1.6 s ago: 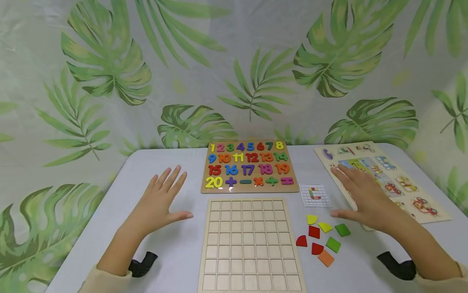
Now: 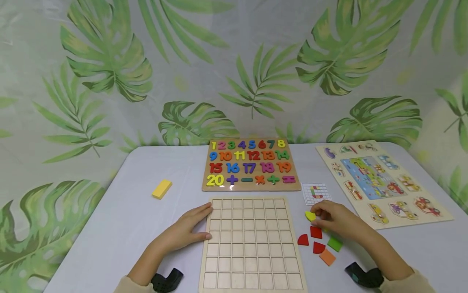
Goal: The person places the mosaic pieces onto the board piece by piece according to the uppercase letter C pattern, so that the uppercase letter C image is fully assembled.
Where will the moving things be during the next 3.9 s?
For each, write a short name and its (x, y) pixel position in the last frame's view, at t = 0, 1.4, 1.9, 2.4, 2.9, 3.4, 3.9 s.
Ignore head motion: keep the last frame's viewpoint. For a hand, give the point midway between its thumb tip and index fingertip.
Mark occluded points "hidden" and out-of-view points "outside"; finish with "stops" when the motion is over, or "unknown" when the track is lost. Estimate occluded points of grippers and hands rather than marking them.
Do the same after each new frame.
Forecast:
yellow quarter-circle tile: (311, 216) (241, 209) (239, 212) stops
right hand: (313, 217) (239, 210) (242, 210) (241, 213) (242, 212) (282, 203) (314, 227)

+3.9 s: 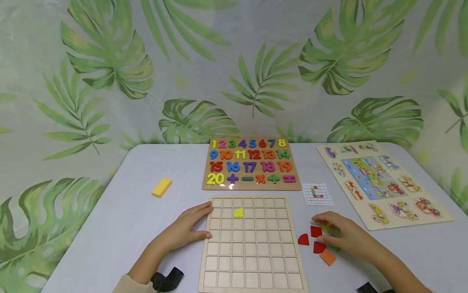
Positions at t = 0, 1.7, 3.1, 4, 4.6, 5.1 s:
red square tile: (316, 231) (250, 210) stops
yellow quarter-circle tile: (327, 227) (327, 227) hidden (324, 224) (296, 204) (260, 199)
right hand: (315, 227) (251, 209) (301, 205) (321, 223) (295, 204) (260, 199)

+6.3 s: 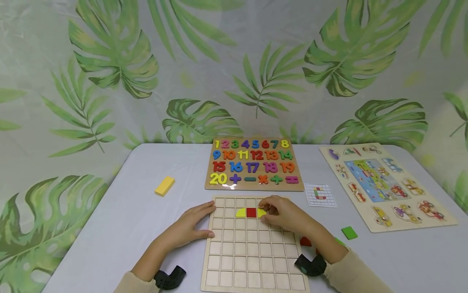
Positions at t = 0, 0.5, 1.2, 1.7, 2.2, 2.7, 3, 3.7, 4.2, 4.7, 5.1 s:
green square tile: (340, 242) (340, 242) (338, 244) (334, 241) (301, 220) (251, 210) (244, 221) (241, 223) stops
right hand: (263, 211) (302, 208) (335, 243) (333, 240) (300, 220) (254, 211) (246, 220) (244, 222) (246, 221) (290, 214) (329, 223)

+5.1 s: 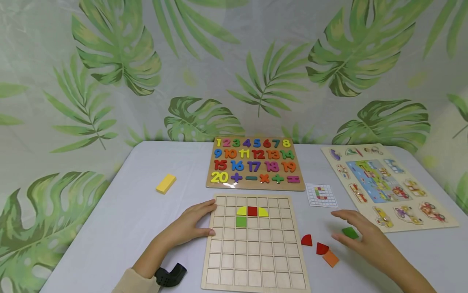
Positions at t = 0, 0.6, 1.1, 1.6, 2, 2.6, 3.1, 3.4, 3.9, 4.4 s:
green square tile: (350, 233) (347, 233) (338, 228) (287, 214) (249, 221) (242, 233) stops
right hand: (331, 223) (343, 233) (335, 228) (287, 215) (253, 221) (245, 233) (245, 233) (259, 221) (301, 225) (308, 239)

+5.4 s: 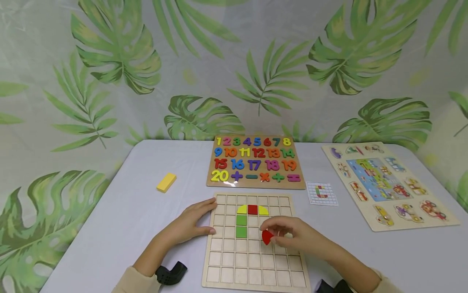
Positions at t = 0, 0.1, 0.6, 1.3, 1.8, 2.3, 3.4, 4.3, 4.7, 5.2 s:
red quarter-circle tile: (267, 237) (257, 238) (244, 243) stops
orange square tile: (331, 257) (331, 257) (331, 257) (331, 257) (331, 257) (331, 257) (325, 255) (265, 241) (256, 245) (253, 246)
right hand: (268, 232) (257, 234) (243, 238) (243, 244) (266, 230) (321, 236) (325, 254) (265, 240) (259, 245) (257, 245)

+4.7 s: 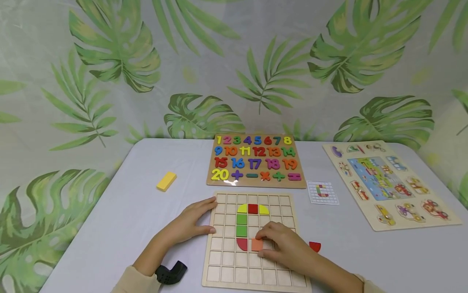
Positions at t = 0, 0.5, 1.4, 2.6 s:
red quarter-circle tile: (315, 247) (315, 247) (315, 247) (275, 242)
right hand: (259, 244) (257, 245) (308, 242) (273, 241)

